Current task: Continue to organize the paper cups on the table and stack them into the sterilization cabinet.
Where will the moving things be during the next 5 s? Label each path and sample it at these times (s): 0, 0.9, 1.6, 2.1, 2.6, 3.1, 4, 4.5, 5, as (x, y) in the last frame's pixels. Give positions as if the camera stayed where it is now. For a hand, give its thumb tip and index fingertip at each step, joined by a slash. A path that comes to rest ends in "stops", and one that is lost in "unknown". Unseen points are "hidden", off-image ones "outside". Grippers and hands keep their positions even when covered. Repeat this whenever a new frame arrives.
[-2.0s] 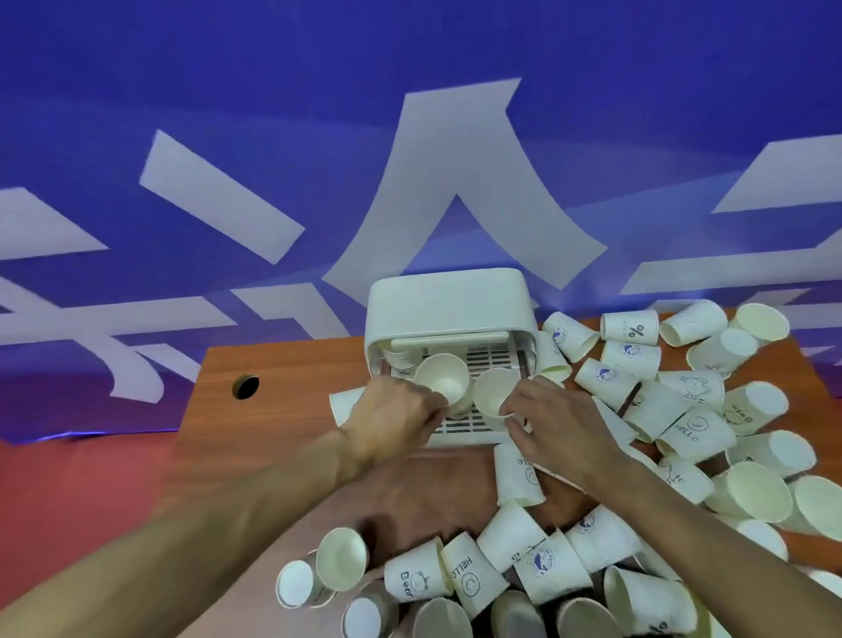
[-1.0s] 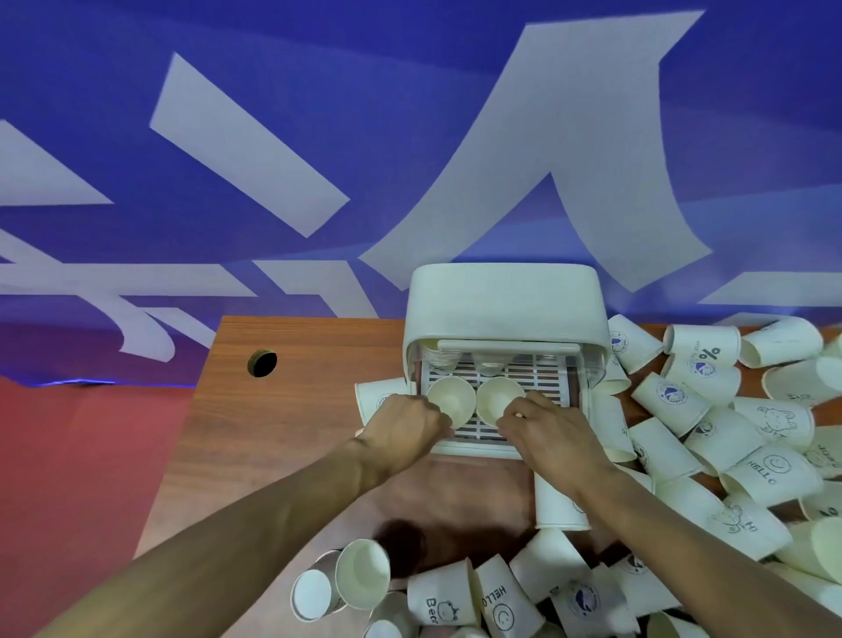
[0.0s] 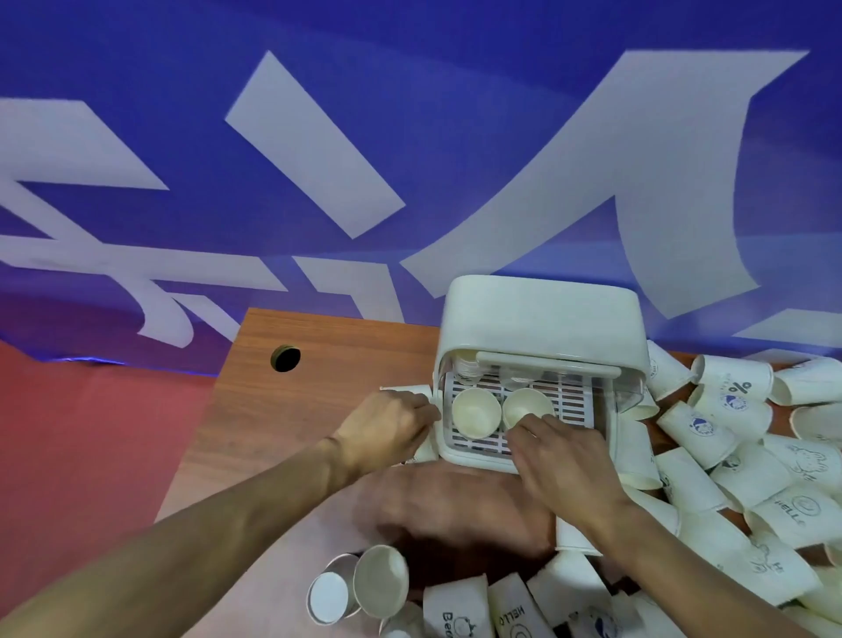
paper cup with blue logo: (410, 393) (408, 401) (367, 402) (372, 396) (446, 391) (485, 401) (477, 411) stops
paper cup with blue logo: (426, 450) (394, 444) (397, 432) (403, 453) (541, 419) (556, 414) (530, 414) (527, 414) (524, 427)
left hand: (423, 422)/(426, 425) (389, 408)/(373, 418) (364, 428)/(359, 425) (363, 427)/(353, 429) (434, 427)/(425, 432) (464, 428)/(457, 436) (445, 432)/(465, 435) (451, 431)/(462, 431) (369, 482)/(363, 483)
right hand: (532, 455)/(531, 460) (402, 467)/(402, 445) (411, 492)/(394, 471) (411, 473)/(408, 470) (550, 461)/(550, 458) (565, 449)/(564, 447) (533, 443)/(529, 442) (528, 436)/(521, 441) (476, 484)/(470, 485)

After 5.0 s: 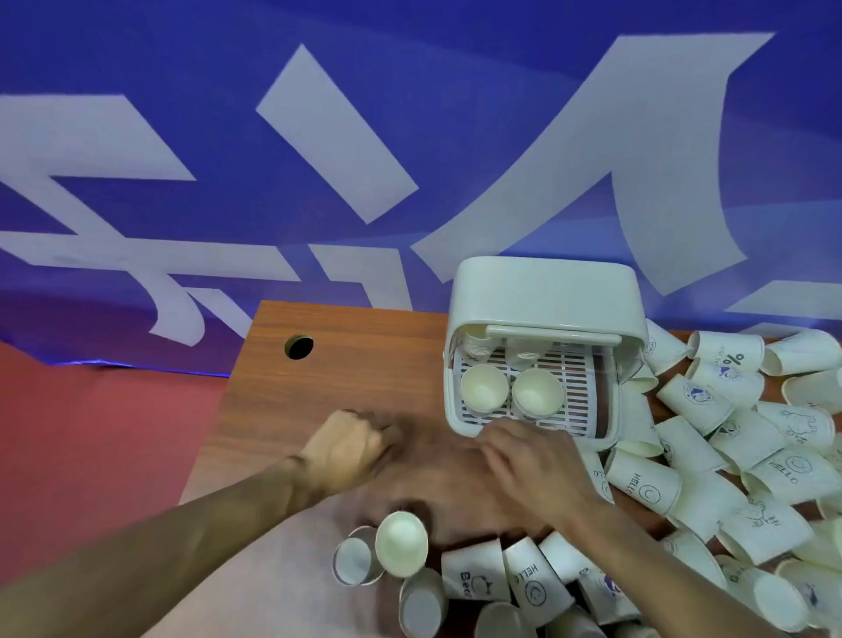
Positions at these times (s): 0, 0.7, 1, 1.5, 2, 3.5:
white paper cup: (357, 558) (361, 551) (362, 478) (364, 510) (383, 449) (490, 374)
white paper cup: (401, 543) (391, 533) (406, 499) (409, 473) (431, 455) (557, 379)
left hand: (388, 450)/(383, 451) (359, 564)/(358, 524) (350, 533)/(343, 482) (375, 493)/(382, 470) (365, 487)/(359, 482) (490, 397)/(475, 403)
right hand: (490, 446)/(484, 447) (387, 578)/(400, 538) (407, 522)/(416, 497) (455, 524)/(438, 514) (455, 505)/(449, 493) (571, 410)/(565, 409)

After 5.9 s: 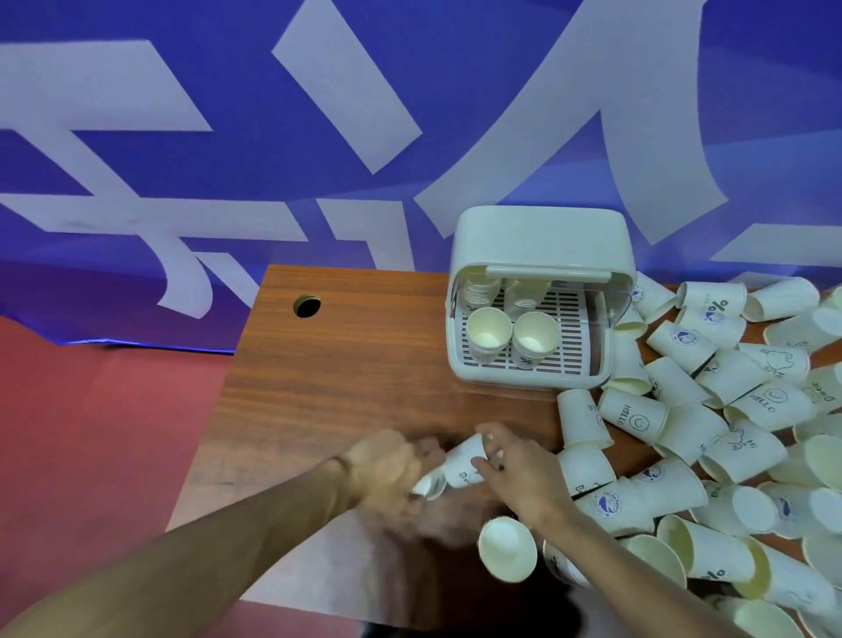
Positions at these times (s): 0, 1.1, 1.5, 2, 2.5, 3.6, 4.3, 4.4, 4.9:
white paper cup: (429, 483) (461, 388) (481, 317) (482, 319) (487, 324) stops
paper cup with bear print: (466, 462) (510, 395) (556, 317) (554, 320) (543, 326) (532, 333) stops
left hand: (423, 491)/(428, 455) (457, 407)/(446, 409) (473, 335)/(471, 335) (477, 333)/(474, 336) (490, 336)/(475, 343) (511, 353)/(508, 351) (832, 427)/(823, 424) outside (791, 463)/(802, 470)
right hand: (473, 454)/(476, 425) (517, 421)/(517, 423) (562, 344)/(558, 342) (558, 340)/(554, 342) (543, 348)/(540, 344) (598, 378)/(592, 359) outside outside outside

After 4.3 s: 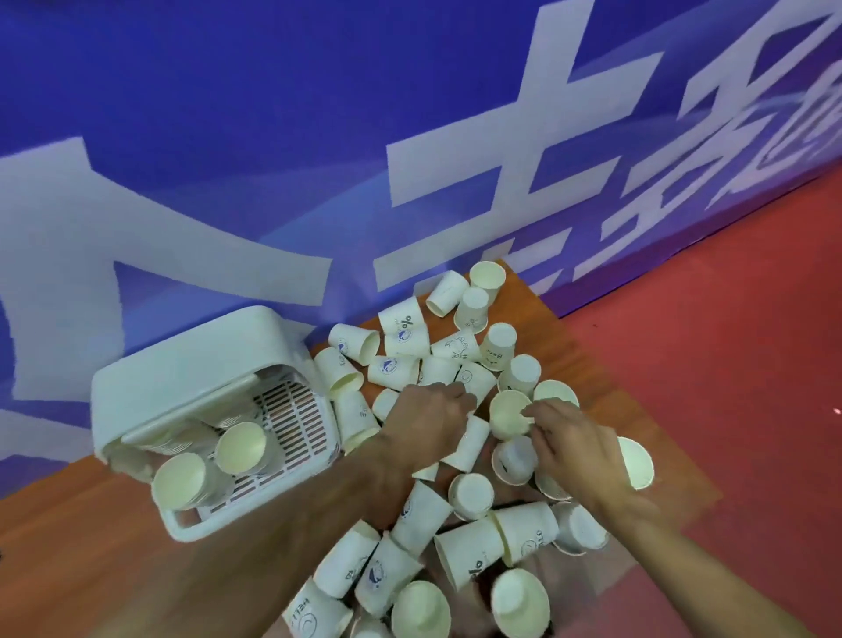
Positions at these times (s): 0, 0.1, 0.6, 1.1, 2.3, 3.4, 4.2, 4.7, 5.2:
white paper cup: (510, 413) (510, 413) (510, 411) (508, 402) (145, 484) (199, 476) (192, 469) stops
white paper cup: (555, 396) (555, 396) (555, 401) (563, 394) (209, 439) (233, 446) stops
white paper cup: (551, 484) (551, 484) (551, 484) (551, 484) (551, 484) (551, 484) (551, 484) (563, 482) (575, 480)
white paper cup: (634, 463) (634, 463) (634, 463) (634, 463) (634, 463) (634, 463) (634, 463) (634, 463) (608, 462)
left hand: (460, 411)/(462, 407) (483, 410)/(492, 402) (483, 434)/(493, 434) (472, 438)/(485, 436) (85, 574)/(80, 571) (158, 523)/(159, 523) (206, 500)/(203, 501) (457, 442)/(457, 436) (575, 479)/(599, 457)
right hand: (537, 429)/(527, 417) (562, 424)/(551, 413) (552, 420)/(557, 423) (577, 425)/(588, 430) (211, 469)/(216, 470) (235, 468)/(241, 474) (303, 467)/(286, 461) (538, 446)/(522, 437) (628, 469)/(632, 465)

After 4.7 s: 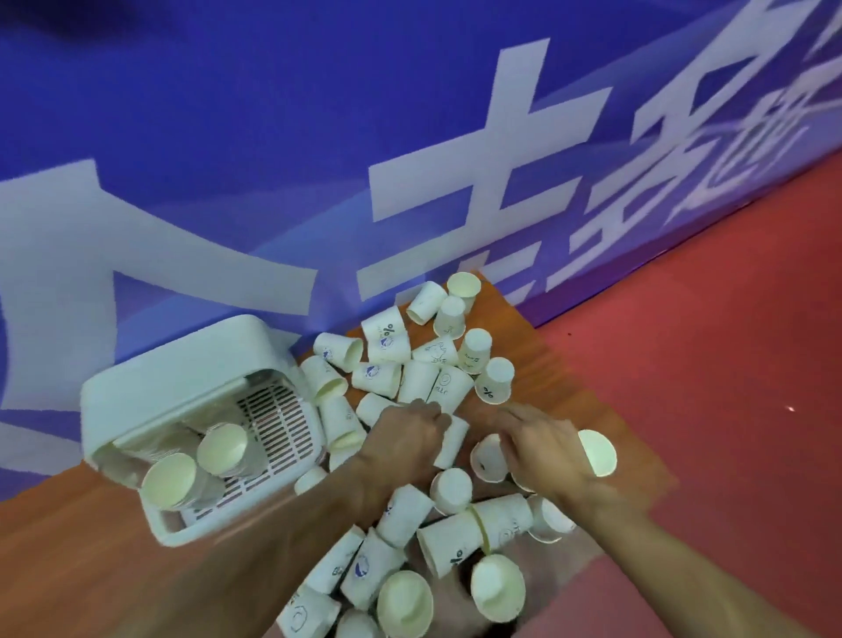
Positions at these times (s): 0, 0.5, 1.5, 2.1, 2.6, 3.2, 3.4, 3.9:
white paper cup: (543, 468) (549, 470) (547, 446) (444, 382) (178, 467) (121, 494) (139, 489) (164, 480)
white paper cup: (596, 454) (582, 453) (587, 424) (488, 373) (278, 423) (218, 444) (225, 442) (225, 449)
left hand: (437, 435)/(437, 431) (546, 468)/(567, 448) (565, 427)/(551, 415) (452, 399)/(440, 396) (183, 509)/(160, 524) (114, 527)/(106, 546) (112, 556)/(108, 553) (158, 501)/(158, 503)
right hand: (510, 437)/(496, 429) (593, 457)/(597, 454) (590, 444)/(604, 450) (496, 393)/(505, 398) (274, 464)/(282, 464) (227, 473)/(231, 479) (229, 471)/(233, 473) (205, 473)/(230, 473)

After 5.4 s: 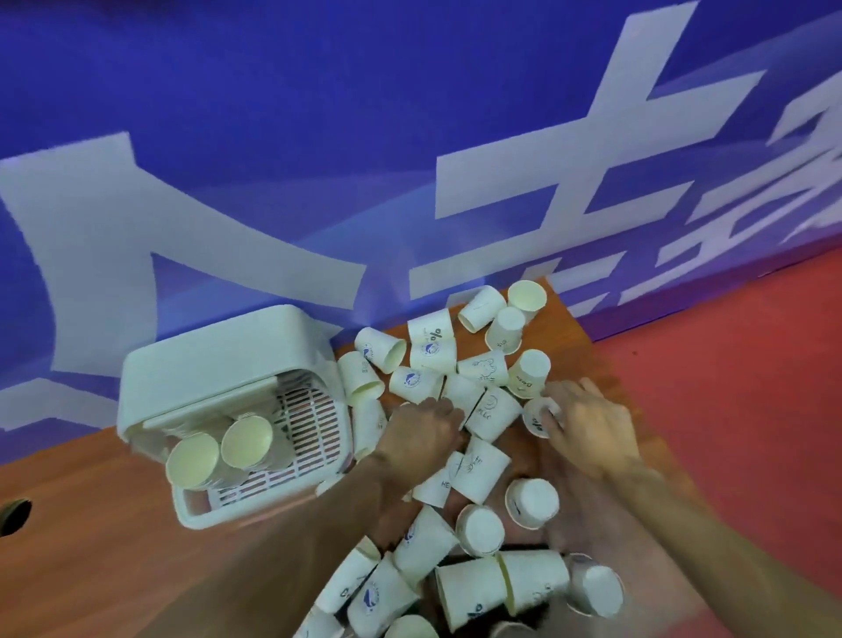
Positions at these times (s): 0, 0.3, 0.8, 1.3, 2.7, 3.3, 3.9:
paper cup with HELLO smiley: (493, 413) (515, 410) (511, 406) (506, 422) (129, 484) (166, 470) (188, 458)
paper cup with percent sign: (541, 417) (549, 411) (557, 423) (564, 466) (234, 437) (228, 444) (235, 439)
left hand: (457, 429)/(455, 419) (517, 423)/(527, 393) (518, 410)/(520, 402) (516, 440)/(506, 438) (86, 593)/(81, 578) (153, 500)/(162, 502) (181, 488)/(208, 475)
right hand: (548, 411)/(547, 395) (563, 423)/(567, 397) (581, 448)/(579, 404) (568, 464)/(556, 453) (249, 478)/(245, 475) (236, 480)/(241, 474) (238, 466)/(246, 470)

